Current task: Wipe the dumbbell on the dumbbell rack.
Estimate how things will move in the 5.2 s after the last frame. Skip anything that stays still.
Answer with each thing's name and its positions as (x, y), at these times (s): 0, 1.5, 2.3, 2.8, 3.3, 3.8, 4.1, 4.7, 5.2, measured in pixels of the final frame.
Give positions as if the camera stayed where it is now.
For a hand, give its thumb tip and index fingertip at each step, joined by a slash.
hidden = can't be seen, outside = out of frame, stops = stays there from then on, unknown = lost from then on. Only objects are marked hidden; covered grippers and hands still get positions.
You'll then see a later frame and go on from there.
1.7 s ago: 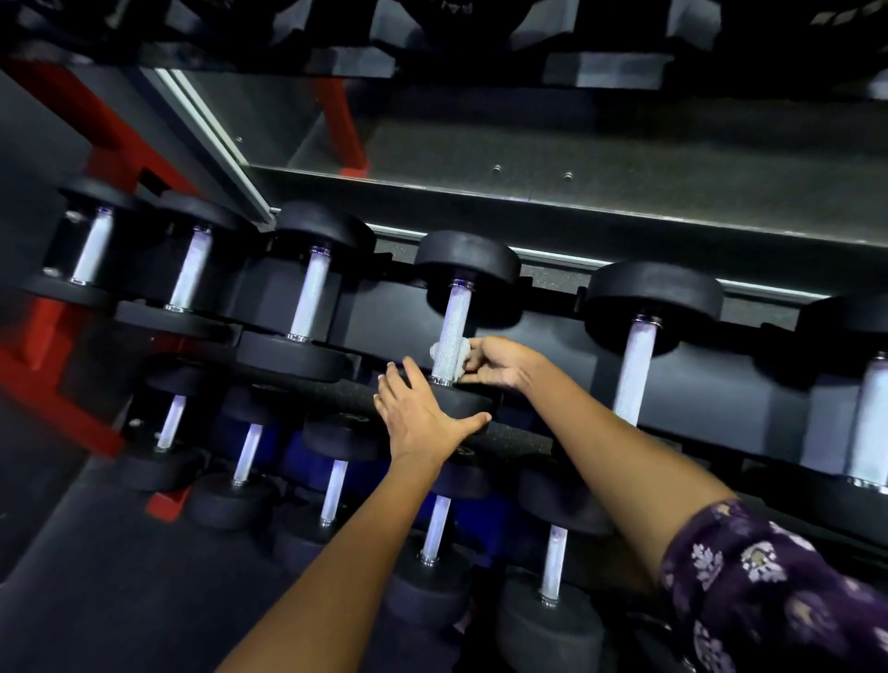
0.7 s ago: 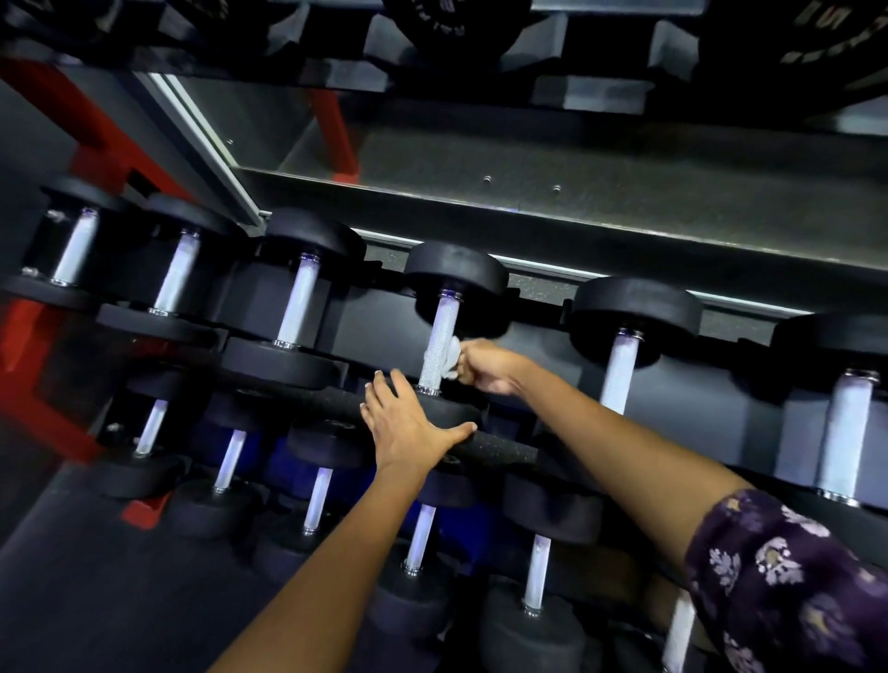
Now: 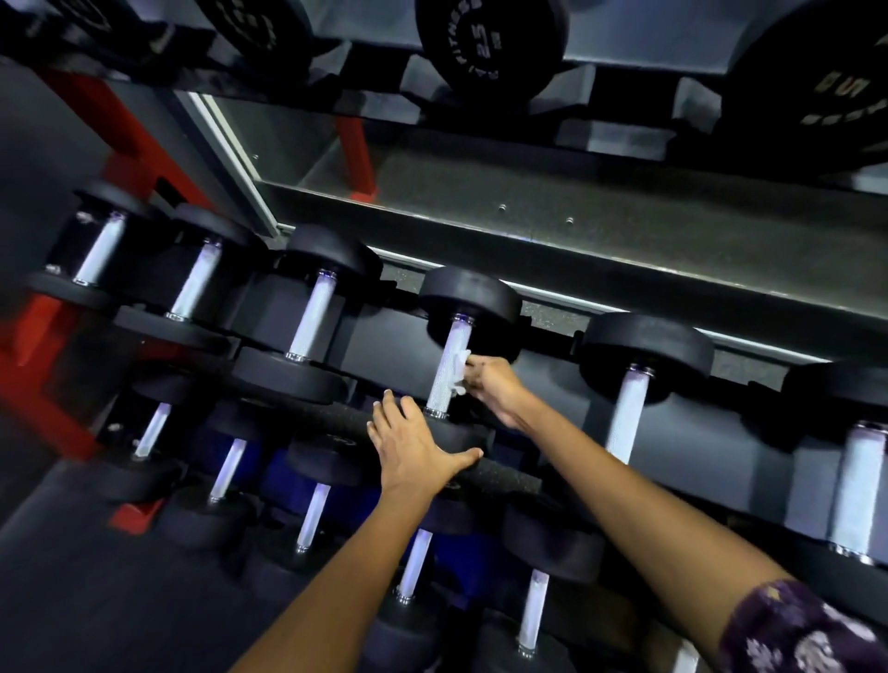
crumpled white wipe: (459, 372) (446, 341) (435, 365) (436, 358) (434, 361) (427, 398) (433, 375) (437, 349) (424, 392)
left hand: (480, 446)/(404, 399) (450, 422)/(428, 413) (446, 425)/(429, 403) (448, 433)/(426, 410) (452, 438)/(425, 409) (475, 485)/(423, 405) (474, 488)/(420, 406) (474, 492)/(422, 408) (473, 501)/(420, 408)
right hand: (471, 382)/(452, 375) (451, 359)/(450, 350) (448, 378)/(447, 370) (434, 375)/(441, 346) (428, 358)/(441, 352) (440, 396)/(424, 389) (444, 370)/(424, 362) (461, 349)/(425, 331) (444, 399)/(413, 385)

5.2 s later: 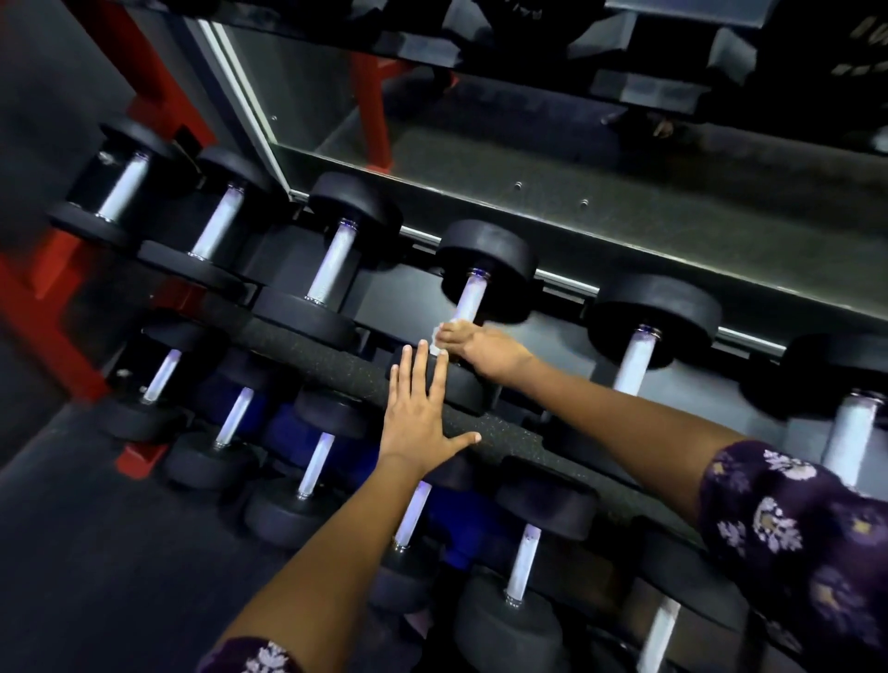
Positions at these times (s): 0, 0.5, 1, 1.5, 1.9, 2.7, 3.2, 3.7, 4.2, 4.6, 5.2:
crumpled white wipe: (438, 340) (446, 349) (636, 374) (663, 428) (651, 386) (635, 381) (618, 393) (629, 368) (616, 392) (619, 389) (639, 355)
left hand: (479, 445)/(434, 354) (476, 430)/(436, 344) (568, 448)/(509, 381) (637, 436)/(571, 407) (610, 418)/(560, 415) (685, 481)/(598, 420) (670, 483)/(611, 415) (663, 532)/(630, 422) (647, 475)/(625, 423) (642, 474)/(624, 418) (648, 486)/(622, 417)
right hand: (458, 347)/(428, 333) (464, 350)/(451, 347) (660, 389)/(637, 374) (677, 427)/(672, 453) (659, 393)/(649, 385) (647, 389)/(641, 385) (635, 398)/(621, 391) (634, 380)/(628, 373) (624, 407)/(620, 401) (627, 402)/(625, 396) (642, 371)/(635, 367)

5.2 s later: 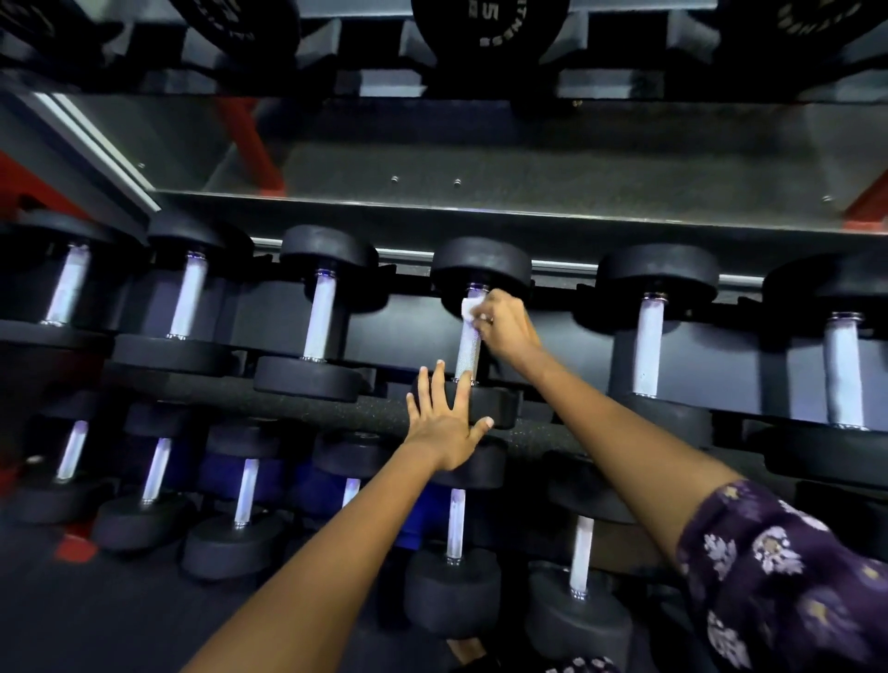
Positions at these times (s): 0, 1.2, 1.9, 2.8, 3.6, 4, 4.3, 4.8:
crumpled white wipe: (472, 309) (458, 343) (459, 361) (478, 376) (478, 374) (478, 363) (479, 347) (468, 343)
left hand: (488, 419)/(462, 367) (499, 451)/(462, 364) (494, 454)/(457, 365) (490, 458)/(459, 364) stops
right hand: (476, 323)/(473, 321) (472, 339)/(446, 331) (495, 370)/(457, 371) (473, 383)/(480, 387) (485, 382)/(481, 374) (488, 370)/(476, 363) (486, 356)/(477, 348) (494, 359)/(470, 349)

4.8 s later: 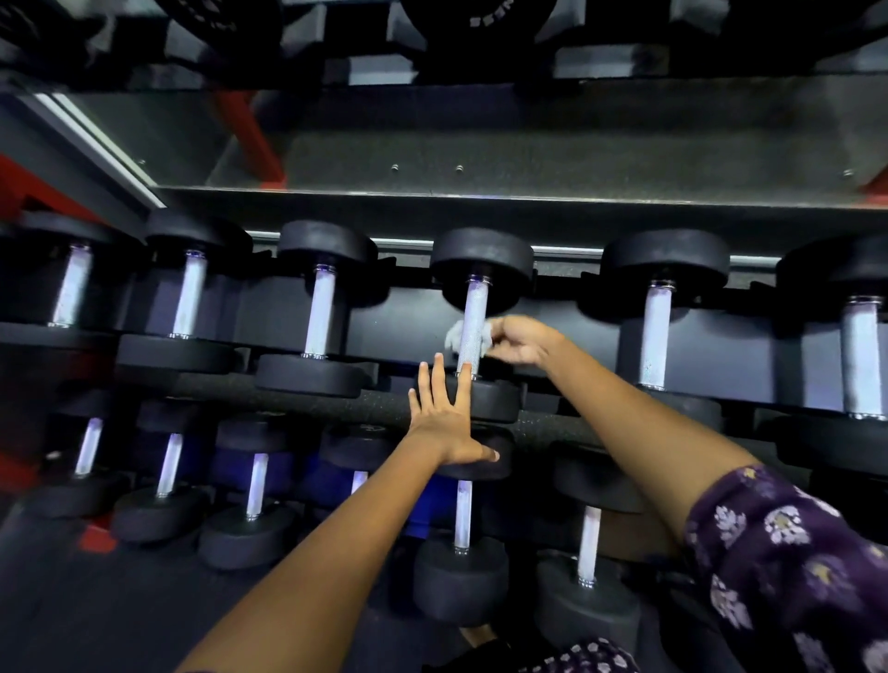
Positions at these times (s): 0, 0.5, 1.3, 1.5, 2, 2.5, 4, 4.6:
crumpled white wipe: (468, 337) (471, 299) (482, 289) (474, 289) (470, 297) (469, 315) (463, 308) (469, 316)
right hand: (496, 353)/(470, 344) (481, 317)/(477, 300) (483, 293)/(482, 290) (474, 291)/(471, 287) (474, 303)/(474, 303) (474, 325)/(475, 327) stops

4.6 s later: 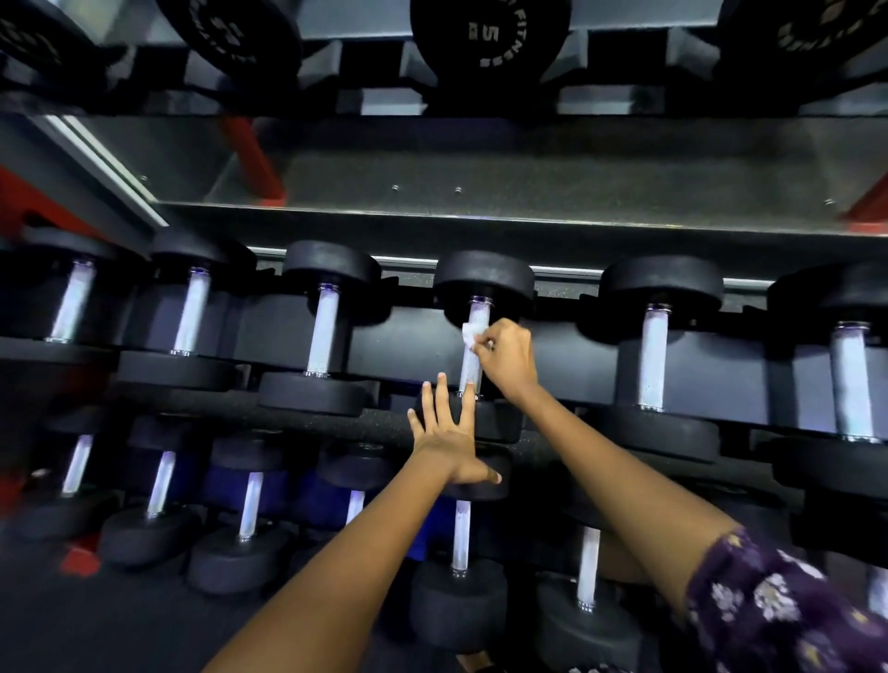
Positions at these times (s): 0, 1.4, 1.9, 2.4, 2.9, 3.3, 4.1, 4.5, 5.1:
crumpled white wipe: (472, 336) (472, 322) (464, 355) (469, 331) (486, 313) (471, 330) (543, 400) (681, 393) (646, 376)
left hand: (499, 480)/(465, 382) (499, 480)/(466, 382) (496, 480)/(467, 381) (493, 480)/(467, 380) (496, 482)/(467, 383) (495, 481)/(467, 382) (531, 454)/(482, 382) (704, 457)/(614, 388) (722, 460)/(598, 404)
right hand: (479, 344)/(481, 344) (479, 335)/(476, 331) (471, 364)/(465, 362) (476, 343)/(468, 339) (487, 315)/(478, 322) (498, 335)/(489, 325) (554, 407)/(556, 397) (703, 397)/(701, 387) (657, 389)/(651, 387)

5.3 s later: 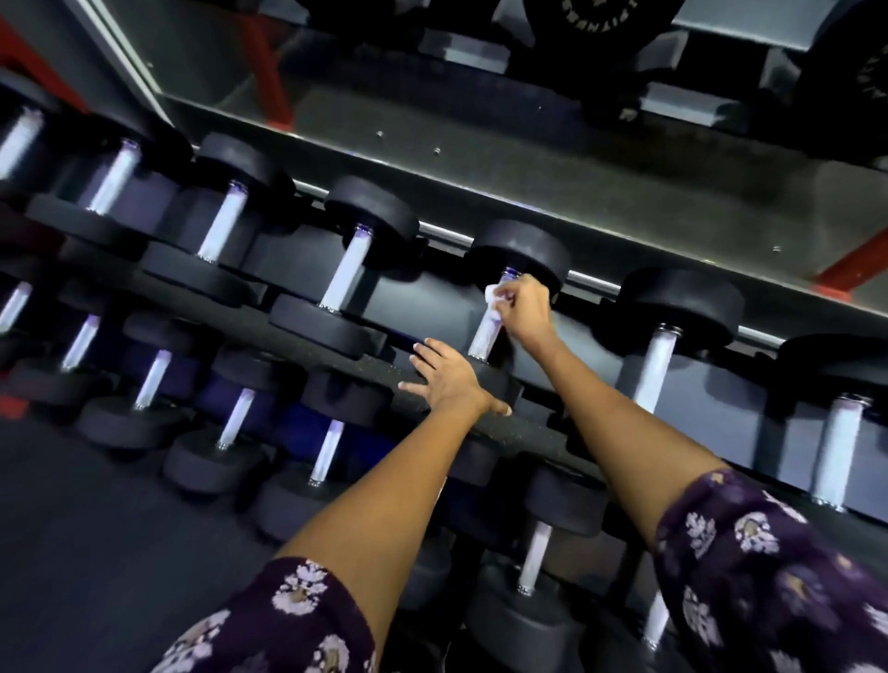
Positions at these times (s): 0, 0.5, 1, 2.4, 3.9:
crumpled white wipe: (495, 297) (471, 344) (489, 309) (478, 328) (478, 355)
right hand: (505, 308)/(497, 305) (481, 351)/(476, 355) (492, 319)/(491, 316) (487, 331)/(486, 334) (495, 355)/(485, 355)

